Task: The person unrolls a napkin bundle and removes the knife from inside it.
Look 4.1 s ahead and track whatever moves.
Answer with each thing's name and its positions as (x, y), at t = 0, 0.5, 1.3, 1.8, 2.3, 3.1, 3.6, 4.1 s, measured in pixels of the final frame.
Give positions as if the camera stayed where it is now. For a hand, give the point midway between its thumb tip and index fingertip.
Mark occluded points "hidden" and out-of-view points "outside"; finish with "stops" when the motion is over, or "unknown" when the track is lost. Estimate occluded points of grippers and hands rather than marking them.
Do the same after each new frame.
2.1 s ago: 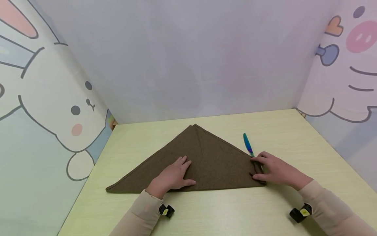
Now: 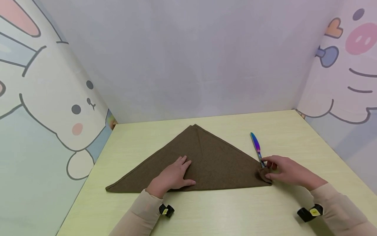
right hand: (266, 170) (259, 172) (262, 169) (269, 169) (276, 174) (281, 180) (284, 181) (278, 173)

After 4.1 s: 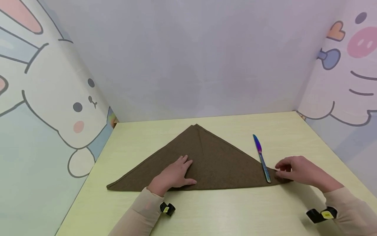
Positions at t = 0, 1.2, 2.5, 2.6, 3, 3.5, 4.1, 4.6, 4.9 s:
iridescent table knife: (262, 158) (261, 158) (258, 157) (258, 157) (258, 156) (258, 153) (260, 143) (266, 137) (266, 134)
right hand: (279, 174) (263, 169) (266, 167) (266, 166) (265, 165) (265, 161) (267, 154) (271, 146) (270, 142)

